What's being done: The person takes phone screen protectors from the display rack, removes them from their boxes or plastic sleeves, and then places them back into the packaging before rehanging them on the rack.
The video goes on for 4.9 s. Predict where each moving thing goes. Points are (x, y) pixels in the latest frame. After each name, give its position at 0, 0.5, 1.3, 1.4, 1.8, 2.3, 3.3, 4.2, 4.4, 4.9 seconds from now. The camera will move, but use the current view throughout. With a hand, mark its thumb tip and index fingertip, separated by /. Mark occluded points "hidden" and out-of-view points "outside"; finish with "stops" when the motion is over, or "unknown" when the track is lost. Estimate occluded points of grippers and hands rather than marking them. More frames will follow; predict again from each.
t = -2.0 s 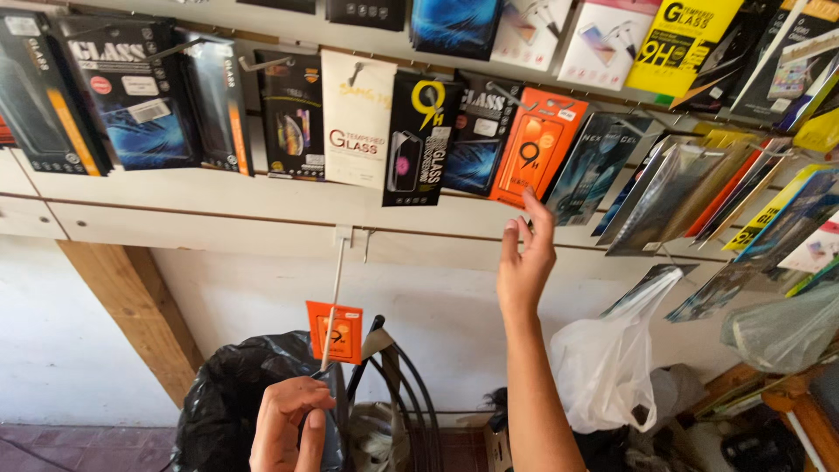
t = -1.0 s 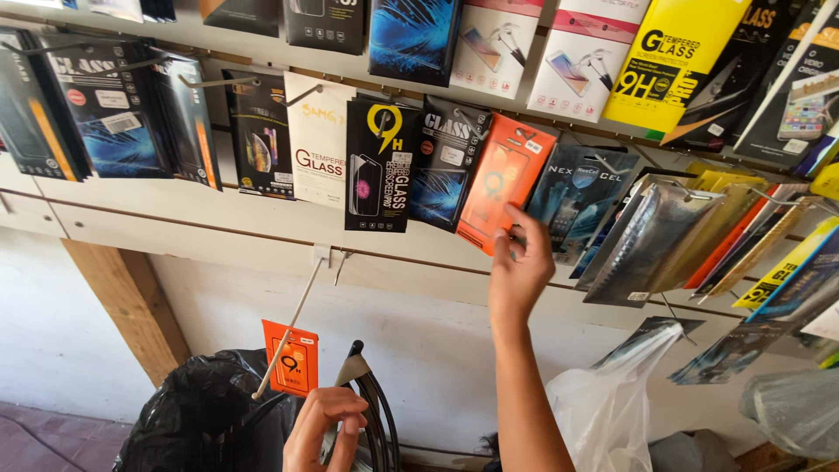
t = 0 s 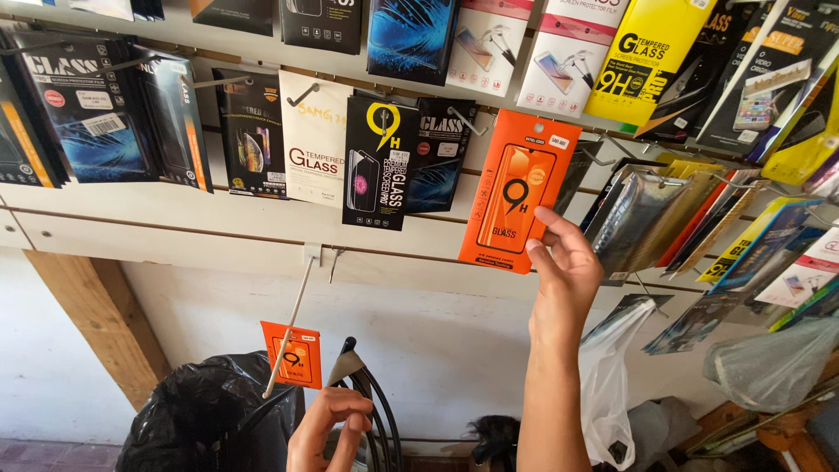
orange 9H screen protector box: (519, 191) (430, 349) (303, 469) outside outside outside outside outside outside outside
clear glass protector with yellow tab: hidden hidden hidden hidden hidden hidden hidden outside outside (197, 426)
left hand: (356, 412)/(371, 412) (344, 414)/(360, 389) outside/(260, 416) outside/(241, 421) outside/(172, 450) outside/(186, 465) outside outside outside outside
right hand: (533, 243)/(540, 212) (440, 383)/(449, 350) outside/(379, 452) outside/(364, 466) outside (307, 459)/(312, 446) outside outside outside (222, 371)/(234, 360)

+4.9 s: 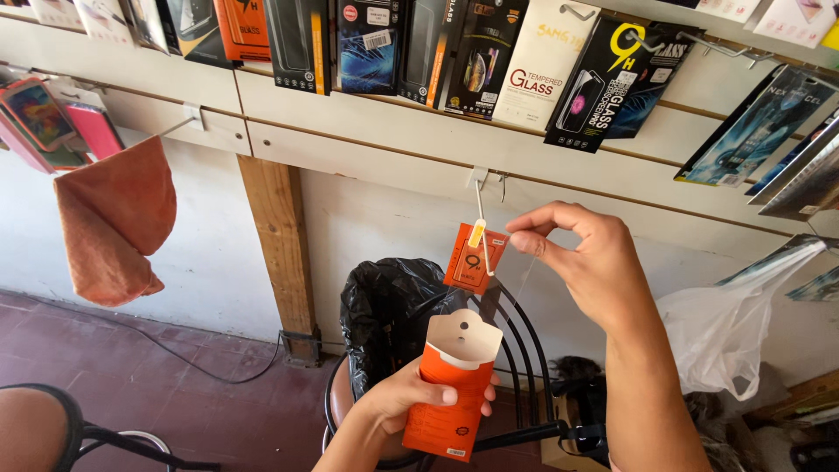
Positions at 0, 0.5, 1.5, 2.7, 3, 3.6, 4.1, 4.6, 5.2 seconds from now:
orange 9H screen protector box: (451, 388) (447, 386) (452, 384) (452, 400) (450, 397) (461, 385) (476, 392) (421, 333) (420, 317)
clear glass protector with yellow tab: (486, 278) (469, 289) hidden hidden hidden hidden hidden hidden hidden
left hand: (456, 399)/(490, 377) (453, 398)/(487, 374) (462, 373)/(489, 369) (473, 388)/(488, 382) (477, 399)/(486, 394) (486, 422)/(491, 391) (500, 453)/(500, 378) (452, 345)/(422, 309) (367, 325)/(357, 305)
right hand: (511, 239)/(512, 234) (489, 265)/(488, 258) (488, 312)/(474, 306) (482, 360)/(481, 359) (481, 365)/(483, 362) (482, 372)/(481, 351) (491, 381)/(494, 395) (424, 408)/(439, 369) (436, 342)/(440, 330)

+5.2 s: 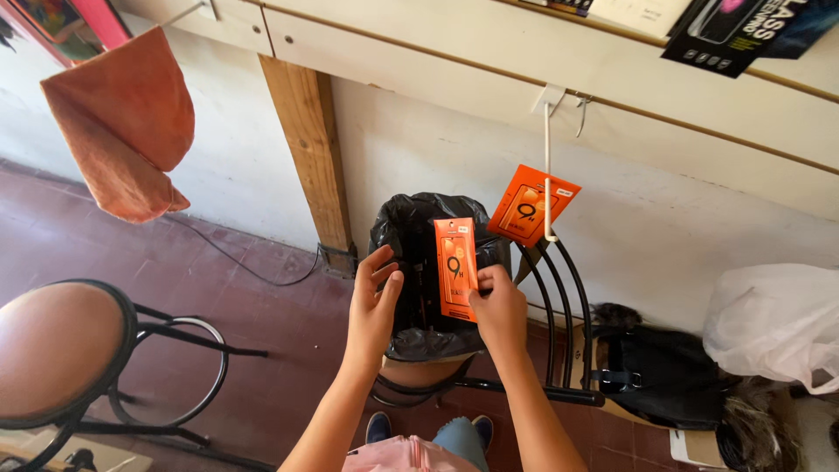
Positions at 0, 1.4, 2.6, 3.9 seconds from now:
orange 9H screen protector box: (456, 269) (432, 287) (427, 277) (427, 277)
orange 9H screen protector box: (532, 206) (532, 206) (521, 208) (520, 299)
left hand: (395, 274)/(387, 248) (377, 284)/(378, 268) (404, 283)/(406, 267) (433, 295)/(442, 284)
right hand: (472, 292)/(477, 279) (452, 290)/(445, 284) (536, 218)/(544, 210) (545, 289)/(545, 279)

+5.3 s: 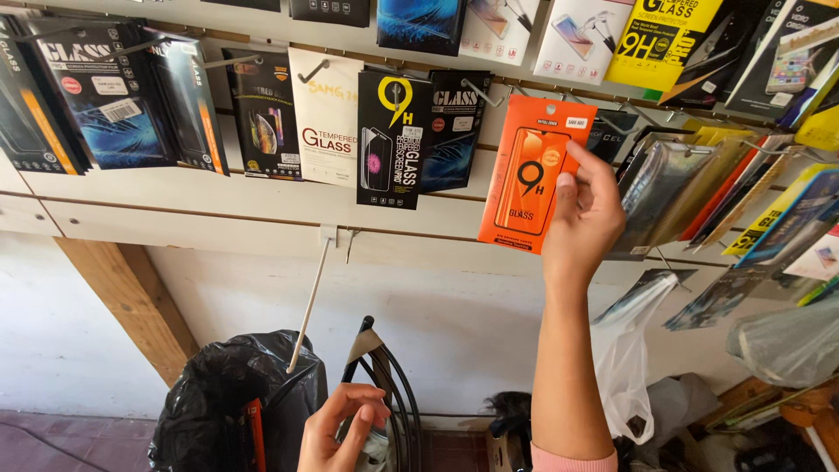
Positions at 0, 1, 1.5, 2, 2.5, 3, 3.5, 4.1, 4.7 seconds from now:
orange 9H screen protector box: (535, 174) (511, 143) (502, 147) stops
blue NexCel screen protector sleeve: (612, 135) (612, 135) (612, 135) (579, 167) (579, 165) (589, 177) (598, 187) (614, 189) (530, 311)
left hand: (369, 405)/(381, 399) (376, 388)/(388, 385) (367, 388)/(380, 390) (375, 386)/(388, 388) (375, 386)/(388, 390) (376, 390)/(387, 392) (387, 389)/(399, 398) (388, 396)/(400, 400) (426, 360)/(434, 363)
right hand: (571, 175)/(571, 150) (537, 152)/(535, 127) (522, 193)/(525, 171) (519, 193)/(603, 185) (518, 189)/(605, 179) (530, 209)/(611, 190) (540, 221)/(625, 202) (544, 222)/(636, 205) (482, 340)/(564, 314)

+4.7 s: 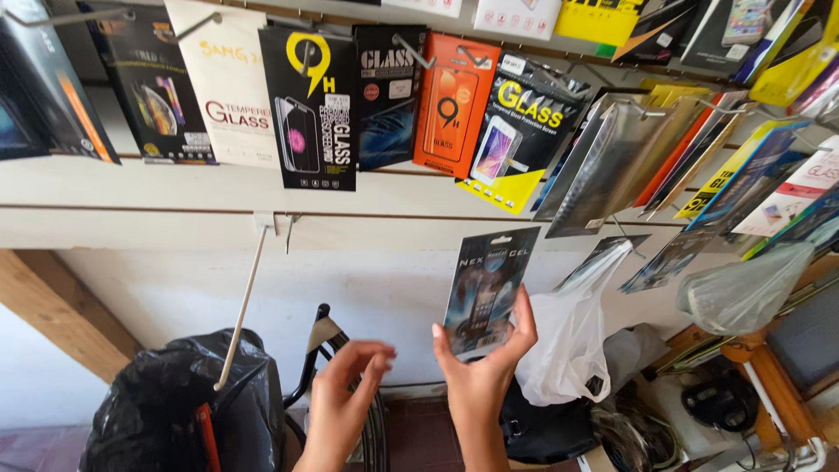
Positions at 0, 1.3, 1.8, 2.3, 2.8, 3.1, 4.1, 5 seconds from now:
blue NexCel screen protector sleeve: (488, 294) (494, 349) (501, 379) (494, 351) (498, 352) (500, 345) (509, 356) (509, 375)
left hand: (381, 356)/(391, 356) (455, 351)/(455, 354) (508, 412)/(514, 350) (508, 396)/(453, 326) (512, 407)/(443, 333) (441, 375)/(434, 358) (443, 386)/(451, 371) (451, 421)/(464, 405)
right hand: (439, 329)/(522, 296) (519, 391)/(527, 358) (508, 403)/(499, 365) (553, 366)/(550, 342) (543, 352)/(552, 333) (564, 341)/(571, 322) (563, 345)/(566, 328) (555, 350)/(554, 330)

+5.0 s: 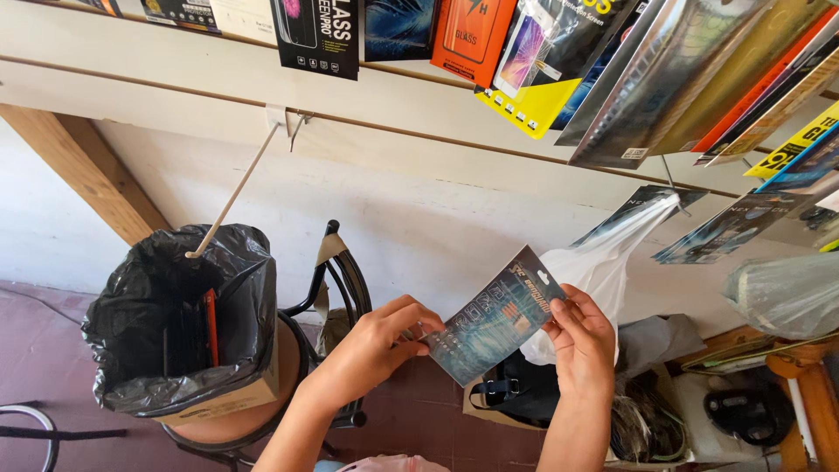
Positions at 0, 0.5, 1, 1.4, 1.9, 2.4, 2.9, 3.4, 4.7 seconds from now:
blue NexCel screen protector sleeve: (496, 316) (493, 316) (457, 302) (372, 312) (245, 317) outside outside outside outside
left hand: (422, 346)/(439, 333) (421, 331)/(429, 328) (379, 327)/(389, 322) (287, 341)/(298, 346) (114, 434)/(114, 443) outside outside outside outside
right hand: (557, 306)/(562, 286) (555, 307)/(562, 289) (523, 287)/(528, 270) (428, 271)/(429, 254) (323, 264)/(321, 246) (91, 319)/(109, 290) outside/(13, 323) outside (42, 298)/(61, 271)

